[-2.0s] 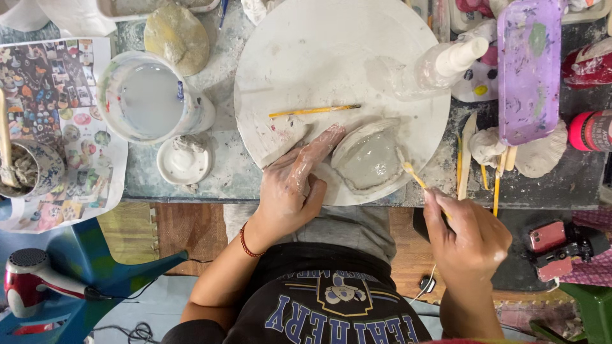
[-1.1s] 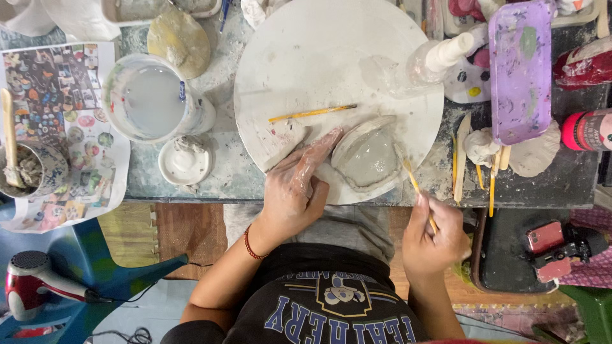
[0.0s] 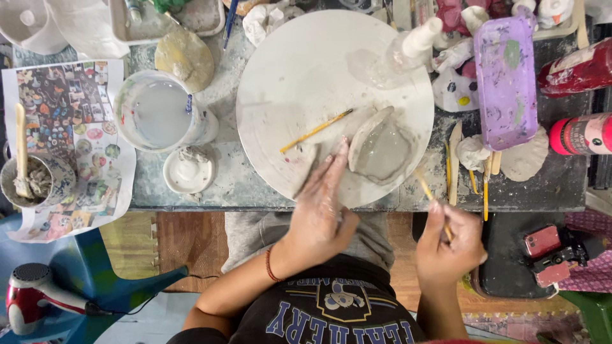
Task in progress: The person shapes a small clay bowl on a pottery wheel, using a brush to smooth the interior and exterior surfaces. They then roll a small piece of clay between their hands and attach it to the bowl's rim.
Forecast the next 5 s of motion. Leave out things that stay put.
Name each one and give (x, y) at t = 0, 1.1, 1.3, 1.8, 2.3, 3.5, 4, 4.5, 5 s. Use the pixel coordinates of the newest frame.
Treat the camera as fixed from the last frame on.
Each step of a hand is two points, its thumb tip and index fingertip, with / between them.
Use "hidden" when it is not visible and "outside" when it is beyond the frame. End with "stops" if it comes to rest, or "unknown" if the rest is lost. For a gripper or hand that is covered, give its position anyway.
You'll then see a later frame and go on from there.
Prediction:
round white pottery wheel: (335, 109) (340, 112) (338, 113) (333, 116) (336, 122) stops
small gray clay bowl: (382, 147) (356, 165) (339, 170) (315, 239) stops
clay-smeared yellow brush: (434, 204) (429, 183) (406, 169) (384, 157) (374, 205) stops
paint-stained purple tray: (506, 83) (506, 83) (506, 83) (506, 83) (506, 83) (480, 128) (377, 169) (354, 153) (350, 153)
left hand: (348, 207)/(340, 146) (358, 214)/(325, 139) (349, 210)/(320, 141) (338, 212)/(308, 129) (348, 226)/(299, 132) (363, 127)/(364, 66) (289, 156)/(279, 132) (283, 163)/(267, 145) (284, 165)/(272, 146)
right hand: (435, 205)/(442, 204) (447, 196)/(456, 190) (437, 175)/(442, 176) (406, 152)/(415, 152) (463, 133)/(545, 103) (447, 186)/(542, 138) (400, 215)/(485, 156) (418, 156)/(448, 158) (415, 152)/(449, 153)

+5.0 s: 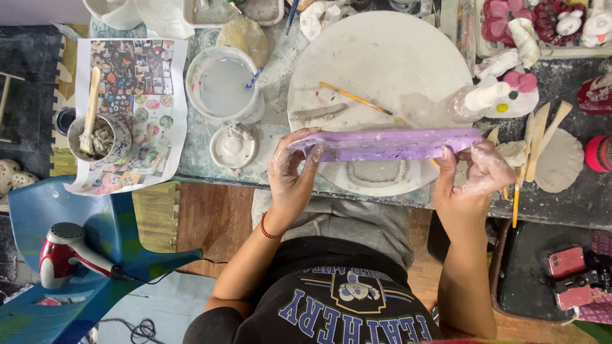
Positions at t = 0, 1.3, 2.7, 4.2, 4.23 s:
small gray clay bowl: (375, 170) (375, 170) (375, 170) (397, 154) (396, 154)
paint-stained purple tray: (385, 145) (385, 141) (386, 29) (380, 34) (380, 34)
left hand: (319, 152)/(311, 132) (313, 159)/(307, 147) (325, 33)/(339, 22) (399, 150)/(414, 127) (397, 150)/(412, 128)
right hand: (445, 153)/(480, 154) (453, 154)/(467, 147) (508, 161)/(532, 150) (438, 161)/(448, 147) (438, 161)/(448, 146)

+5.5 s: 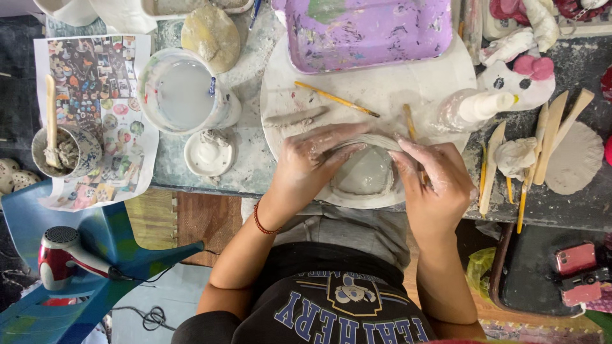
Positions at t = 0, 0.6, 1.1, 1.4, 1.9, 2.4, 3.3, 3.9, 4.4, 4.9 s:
small gray clay bowl: (364, 166) (366, 167) (364, 167) (366, 170) (371, 173) (386, 170) (361, 168) (355, 168) (356, 168) (349, 168)
clay-smeared yellow brush: (413, 134) (413, 134) (413, 134) (413, 134) (413, 134) (429, 148) (446, 185) (437, 166) (446, 176) (448, 177)
left hand: (357, 151)/(363, 124) (361, 155)/(350, 104) (358, 152)/(326, 87) (364, 157)/(327, 92) (389, 166)/(398, 112) (402, 157)/(435, 102) (380, 159)/(400, 129) (384, 161)/(433, 118) (387, 155)/(400, 143) (373, 159)/(391, 149)
right hand: (393, 152)/(405, 137) (390, 156)/(406, 132) (387, 153)/(396, 132) (377, 160)/(392, 127) (414, 160)/(407, 143) (432, 162)/(451, 158) (458, 194)/(467, 181) (440, 162)/(451, 166) (450, 172)/(468, 175) (454, 173)/(468, 177)

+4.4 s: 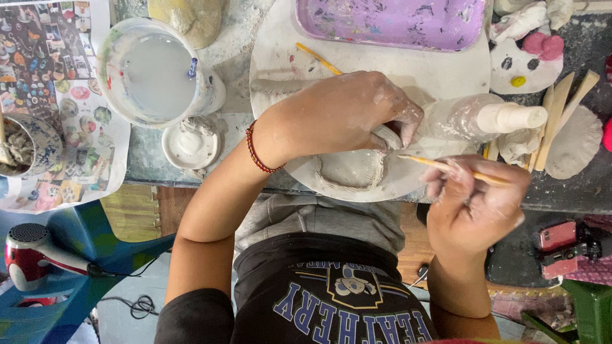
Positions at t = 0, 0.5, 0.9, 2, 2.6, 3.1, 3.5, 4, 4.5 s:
small gray clay bowl: (353, 159) (345, 159) (346, 156) (349, 155) (349, 153) (350, 154) (347, 155) (351, 155) (366, 154)
clay-smeared yellow brush: (453, 170) (448, 170) (434, 170) (413, 194) (415, 194) (384, 190) (492, 226) (362, 125) (362, 125)
left hand: (387, 145)/(403, 132) (372, 149)/(391, 138) (369, 149)/(392, 137) (375, 147)/(398, 137) (376, 147)/(399, 133) (373, 148)/(399, 131) (374, 157)/(403, 126) (334, 155)/(337, 107) (338, 147)/(308, 101)
right hand: (458, 165)/(474, 166) (461, 166)/(474, 168) (458, 170)/(476, 171) (451, 200)/(472, 199) (445, 201)/(459, 198) (407, 190)/(419, 194) (501, 216)/(506, 205) (481, 175)/(511, 152) (387, 140)/(396, 117)

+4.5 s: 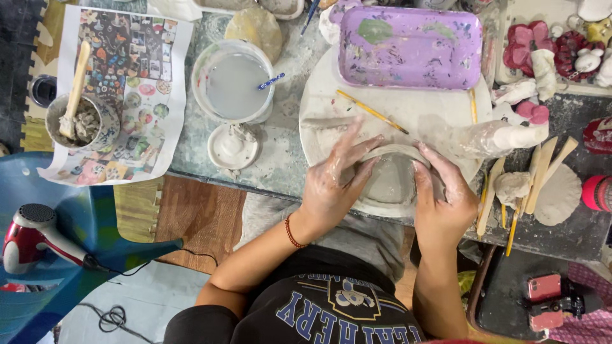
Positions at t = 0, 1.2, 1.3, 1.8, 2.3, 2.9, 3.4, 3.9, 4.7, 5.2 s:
small gray clay bowl: (392, 177) (393, 177) (392, 178) (406, 178) stops
small gray clay coil: (328, 123) (328, 123) (328, 123) (328, 123) (335, 123) (353, 140) (353, 149) (383, 153) (368, 146) (368, 146)
left hand: (375, 163)/(359, 120) (380, 164)/(381, 143) (380, 168)/(382, 146) (381, 185)/(371, 136) (330, 137)/(325, 116) (341, 158)/(342, 132) (349, 160)/(355, 136) (405, 187)/(415, 148) (421, 155)/(446, 137) (414, 156)/(444, 138)
right hand: (417, 163)/(428, 144) (415, 164)/(429, 151) (409, 168)/(428, 152) (413, 177)/(439, 155) (351, 163)/(364, 139) (355, 157)/(368, 149) (460, 175)/(470, 174) (453, 181)/(460, 175) (437, 173)/(449, 168) (437, 170)/(460, 170)

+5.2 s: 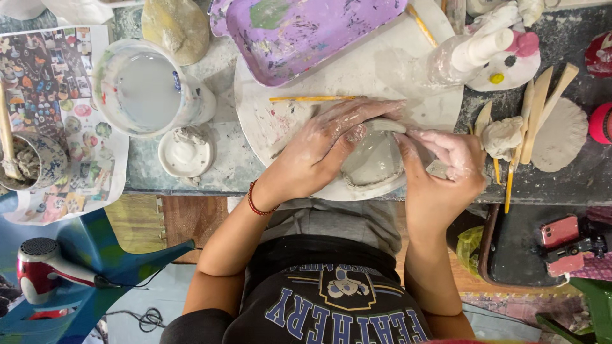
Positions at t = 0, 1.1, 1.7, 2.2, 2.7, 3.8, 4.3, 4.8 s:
left hand: (357, 135)/(390, 106) (360, 134)/(393, 109) (358, 134)/(392, 109) (358, 134)/(392, 107) (357, 132)/(390, 105) (370, 147)/(393, 111) (351, 147)/(387, 111) (346, 148)/(386, 88)
right hand: (400, 139)/(423, 135) (410, 140)/(421, 138) (410, 142)/(417, 134) (396, 144)/(411, 141) (393, 136)/(407, 133) (399, 156)/(414, 145) (388, 147)/(400, 144) (387, 145)/(400, 141)

